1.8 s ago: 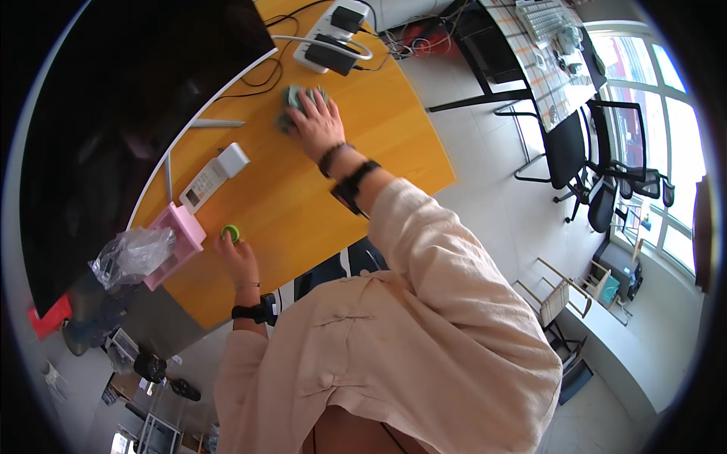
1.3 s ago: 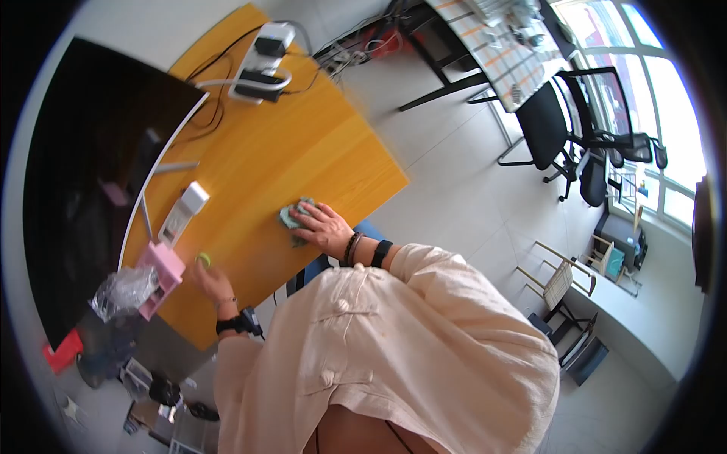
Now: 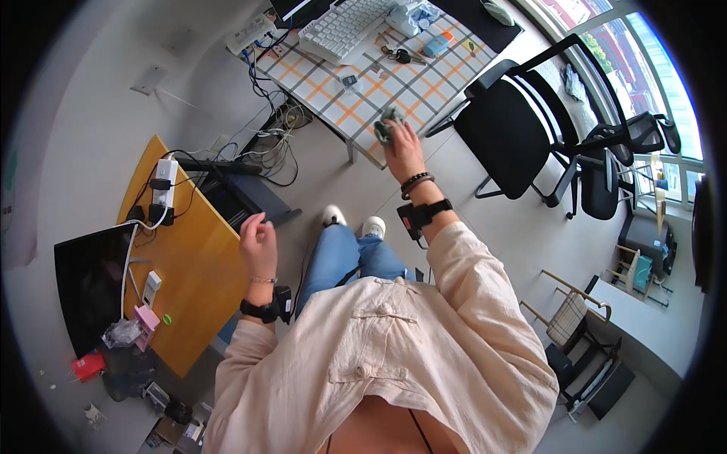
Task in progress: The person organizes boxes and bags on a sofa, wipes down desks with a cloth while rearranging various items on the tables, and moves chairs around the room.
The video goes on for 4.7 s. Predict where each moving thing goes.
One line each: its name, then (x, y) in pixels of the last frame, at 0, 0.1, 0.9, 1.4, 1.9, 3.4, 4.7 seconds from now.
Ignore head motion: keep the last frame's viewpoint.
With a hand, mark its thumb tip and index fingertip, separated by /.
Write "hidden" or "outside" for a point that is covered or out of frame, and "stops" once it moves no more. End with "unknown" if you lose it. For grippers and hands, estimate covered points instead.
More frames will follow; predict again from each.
green cleaning cloth: (390, 124) (383, 137) (334, 92) (397, 105) (430, 91) (470, 37) (470, 37)
small black square device: (349, 81) (349, 81) (279, 70) (313, 80) (317, 70) (311, 77) (311, 77)
blue bottle with orange cap: (438, 44) (438, 44) (438, 44) (438, 44) (438, 44) (414, 53) (423, 51)
blue and white tissue pack: (412, 17) (412, 17) (412, 17) (412, 17) (412, 17) (412, 14) (439, 45)
left hand: (269, 224)/(264, 214) (288, 196)/(284, 186) (290, 69)/(280, 61) (322, 82)/(315, 70) (330, 71)/(319, 59) (400, 49)/(402, 51) (429, 51)/(413, 53)
right hand: (384, 141)/(386, 124) (376, 164)/(374, 144) (319, 102)/(310, 89) (390, 113)/(380, 99) (425, 95)/(417, 82) (424, 22)/(414, 9) (443, 45)/(446, 30)

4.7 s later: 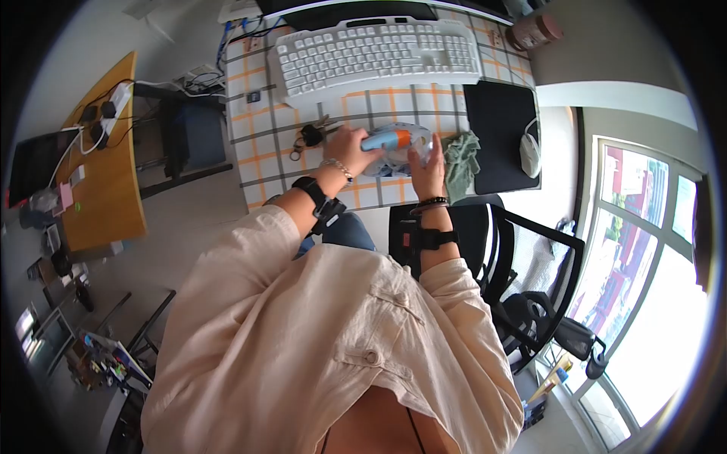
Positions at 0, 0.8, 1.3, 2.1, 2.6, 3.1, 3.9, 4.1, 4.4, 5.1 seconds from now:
green cleaning cloth: (461, 162) (461, 162) (461, 162) (430, 134) (410, 107) (410, 145) (267, 158) (258, 128) (241, 74) (457, 158)
small black square device: (253, 96) (253, 96) (253, 96) (253, 96) (253, 96) (253, 96) (253, 96) (253, 95) (200, 80) (274, 115)
bunch of keys with black fob: (310, 135) (310, 135) (310, 135) (310, 135) (279, 147) (210, 151) (252, 121) (234, 113) (205, 102) (273, 130)
blue bottle with orange cap: (386, 141) (147, 164) (95, 200) hidden hidden hidden hidden hidden hidden hidden
blue and white tissue pack: (400, 152) (161, 156) (103, 184) (98, 186) stops
left hand: (383, 151)/(365, 141) (151, 182)/(156, 171) (99, 198)/(109, 193) (265, 160)/(263, 147) (286, 149)/(280, 134) (212, 150)/(209, 143) (259, 110)/(252, 88) (255, 104)/(247, 87) (209, 79)/(205, 80) (284, 125)/(272, 124)
right hand: (411, 152)/(437, 136) (406, 143)/(404, 135) (330, 161)/(333, 160) (374, 147)/(381, 128) (415, 126)/(423, 107) (411, 169)/(421, 152) (262, 175)/(253, 158) (249, 145)/(243, 128) (234, 96)/(234, 77) (430, 167)/(449, 156)

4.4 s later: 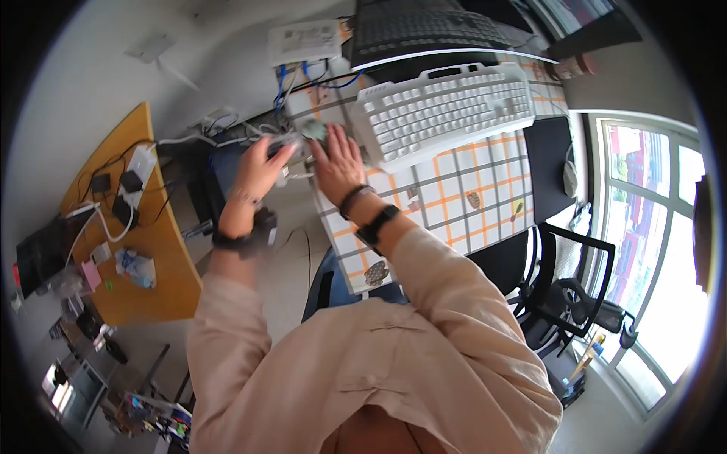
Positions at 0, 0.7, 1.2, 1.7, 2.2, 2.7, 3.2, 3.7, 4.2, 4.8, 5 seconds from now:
green cleaning cloth: (316, 133) (522, 198) (527, 145) (514, 195) (475, 219) (476, 220) (458, 232) (437, 247) (339, 205) (370, 293) (345, 307)
small black square device: (276, 148) (374, 185) (364, 180) (354, 175) (345, 170) stops
bunch of keys with black fob: (286, 174) (371, 199) (334, 199) (378, 192) (434, 165) (433, 168) (433, 168) (433, 168) (432, 196) (422, 203) (424, 189)
left hand: (292, 148)/(278, 145) (388, 197)/(369, 193) (353, 171)/(332, 177) (379, 171)/(372, 186) (441, 155)/(430, 162) (484, 234)/(490, 209) (459, 243)/(461, 237) (435, 256)/(446, 242) (330, 219)/(327, 202) (368, 319)/(366, 306) (351, 334)/(346, 331)
right hand: (319, 163)/(315, 140) (505, 212)/(520, 201) (522, 171)/(531, 155) (516, 223)/(523, 205) (544, 217)/(541, 218) (542, 218)/(539, 224) (535, 217)/(535, 225) (480, 199)/(479, 187) (445, 209)/(440, 195) (431, 216)/(426, 202) (431, 205)/(428, 188)

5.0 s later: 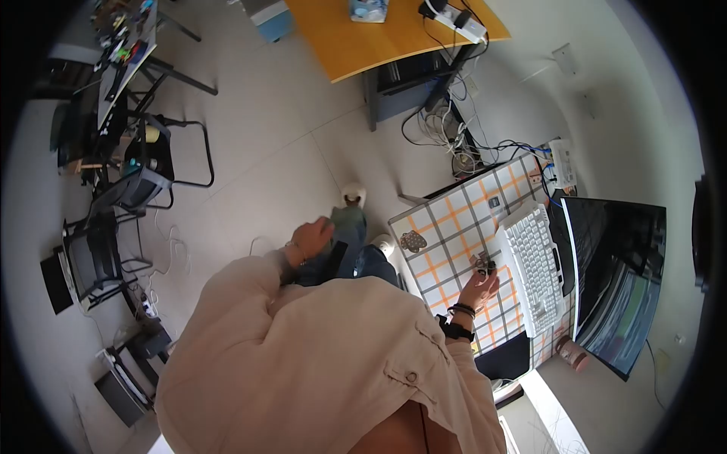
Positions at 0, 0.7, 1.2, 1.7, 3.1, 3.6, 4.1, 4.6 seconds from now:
green cleaning cloth: (346, 221) (379, 56) (347, 52) (232, 121) (207, 395) (245, 419) (266, 439) outside
black mesh office chair with headrest: (331, 443) (331, 443) (331, 443) (331, 443) (331, 443) (331, 443) (335, 447) outside
left hand: (332, 233)/(330, 227) (251, 118)/(259, 118) (224, 133)/(226, 133) (193, 229)/(198, 228) (288, 448)/(294, 446) outside outside outside
right hand: (481, 274)/(493, 268) (360, 59)/(371, 45) (333, 56)/(336, 45) (205, 117)/(219, 124) (206, 411)/(209, 407) (246, 433)/(247, 431) (271, 453)/(273, 451) outside

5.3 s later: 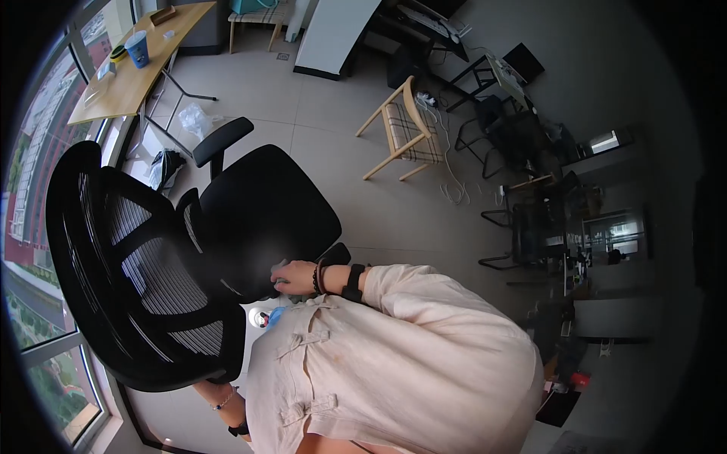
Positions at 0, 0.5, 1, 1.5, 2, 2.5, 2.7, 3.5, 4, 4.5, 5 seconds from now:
green cleaning cloth: (284, 284) (271, 279) (242, 293) (293, 218) (368, 166) (413, 116) (414, 121) (349, 71) (301, 42) (345, 73) (361, 66)
black mesh office chair with headrest: (204, 244) (174, 295) (161, 350) (174, 367) (182, 324) (185, 305) (185, 305) hidden hidden hidden hidden
wooden chair with plaid seat: (409, 131) (409, 131) (409, 131) (409, 131) (409, 131) (409, 131) (411, 130) (372, 97) (330, 78) (296, 50) (278, 39)
left hand: (186, 364)/(193, 356) (182, 407)/(181, 394) (203, 443)/(199, 431) (213, 441)/(209, 432) (211, 411)/(214, 434) (232, 345)/(237, 357) (229, 235)/(224, 250) (278, 85)/(273, 88) (295, 54)/(290, 53) (275, 23)/(277, 22) (256, 9)/(258, 7)
right hand: (280, 289)/(276, 282) (272, 293)/(269, 288) (242, 304)/(239, 301) (287, 213)/(289, 215) (371, 157)/(369, 154) (413, 110)/(427, 108) (412, 116)/(420, 115) (348, 63)/(351, 69) (303, 36)/(307, 43) (349, 69)/(352, 74) (363, 61)/(364, 66)

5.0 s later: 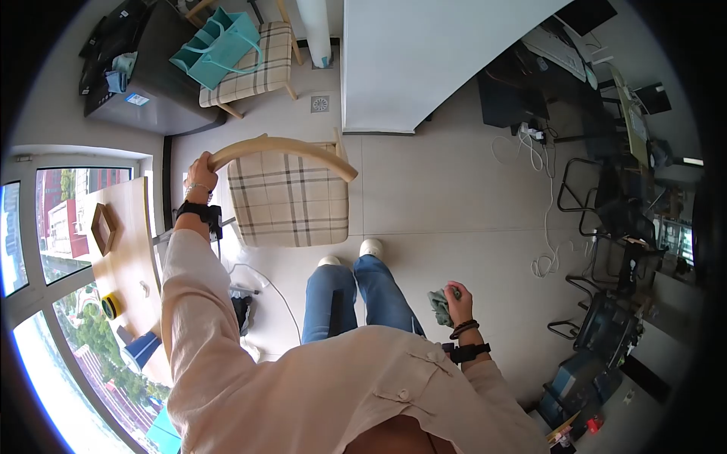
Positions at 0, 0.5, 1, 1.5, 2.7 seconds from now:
green cleaning cloth: (442, 304) (394, 288) (386, 290) (434, 307) (616, 254)
wooden chair with plaid seat: (289, 193) (250, 166) (260, 152) (278, 142) (278, 142)
left hand: (210, 171)/(212, 158) (180, 129)/(181, 123) (191, 96)/(191, 80) (281, 145)/(280, 126) (619, 254)/(618, 245)
right hand: (447, 287)/(448, 284) (399, 269)/(403, 269) (393, 272)/(400, 273) (444, 293)/(446, 291) (615, 290)/(616, 287)

